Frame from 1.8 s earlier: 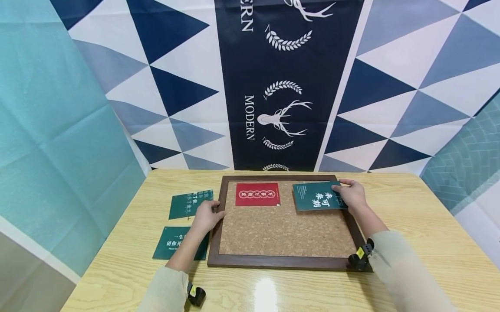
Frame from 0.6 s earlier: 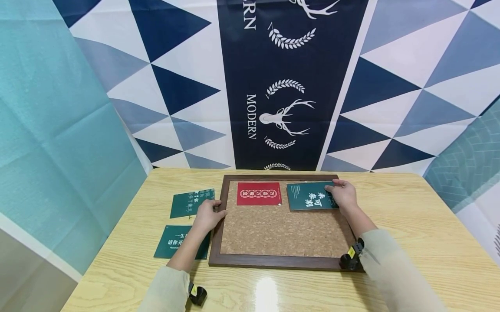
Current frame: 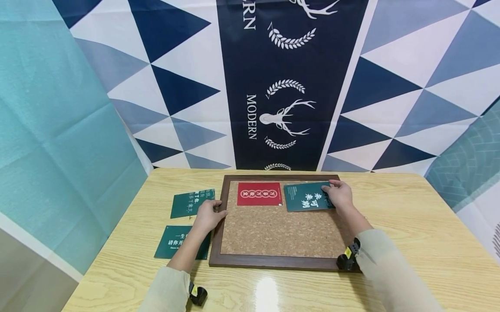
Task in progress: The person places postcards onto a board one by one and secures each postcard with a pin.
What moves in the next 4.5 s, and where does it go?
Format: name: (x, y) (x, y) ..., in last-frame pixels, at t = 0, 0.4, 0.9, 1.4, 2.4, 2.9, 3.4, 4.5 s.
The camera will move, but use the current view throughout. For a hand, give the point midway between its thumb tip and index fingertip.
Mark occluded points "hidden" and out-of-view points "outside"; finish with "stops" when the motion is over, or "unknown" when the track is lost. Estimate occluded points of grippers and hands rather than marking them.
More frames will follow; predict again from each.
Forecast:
right hand: (336, 183) (334, 185) (332, 186) (331, 187) (331, 189) (331, 188) (337, 185) (356, 188)

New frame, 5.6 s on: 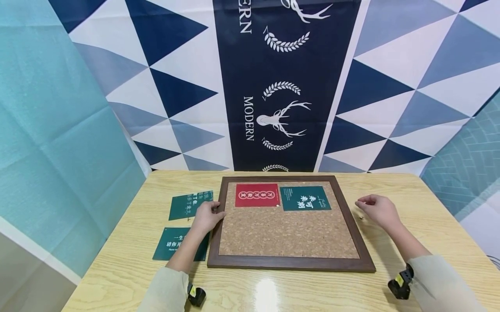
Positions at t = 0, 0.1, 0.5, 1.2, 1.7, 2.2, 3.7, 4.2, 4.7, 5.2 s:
right hand: (367, 203) (367, 204) (371, 209) (373, 217) (372, 219) (370, 220) (371, 218) (370, 215) (368, 211) (366, 208)

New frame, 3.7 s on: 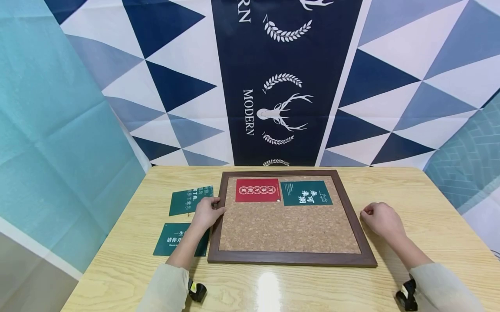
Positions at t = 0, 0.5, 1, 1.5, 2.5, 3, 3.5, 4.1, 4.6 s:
left hand: (231, 203) (231, 203) (231, 203) (231, 202) (237, 195) (245, 192) (257, 189) (271, 190) (280, 192)
right hand: (373, 214) (372, 211) (370, 207) (368, 204) (363, 201) (359, 199) (354, 198) (349, 199) (345, 201)

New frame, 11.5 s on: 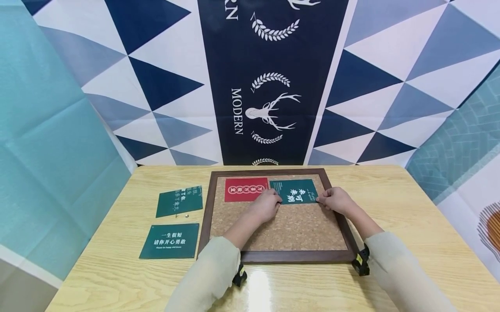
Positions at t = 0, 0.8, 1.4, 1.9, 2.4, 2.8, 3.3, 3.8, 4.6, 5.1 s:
left hand: (289, 203) (289, 204) (289, 203) (289, 203) (288, 203) (287, 202) (275, 198) (257, 191) (228, 187) (211, 187)
right hand: (328, 202) (328, 201) (328, 201) (328, 201) (328, 201) (328, 198) (334, 190) (340, 188) (339, 192) (338, 194)

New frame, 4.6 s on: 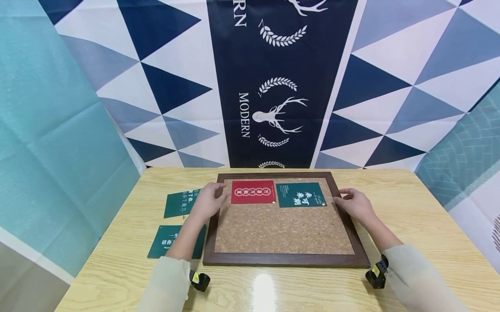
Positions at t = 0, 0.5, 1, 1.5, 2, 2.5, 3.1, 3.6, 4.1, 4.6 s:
left hand: (235, 189) (218, 188) (202, 191) (188, 194) (177, 202) (177, 207) (177, 209) (177, 209) (173, 207) (170, 208)

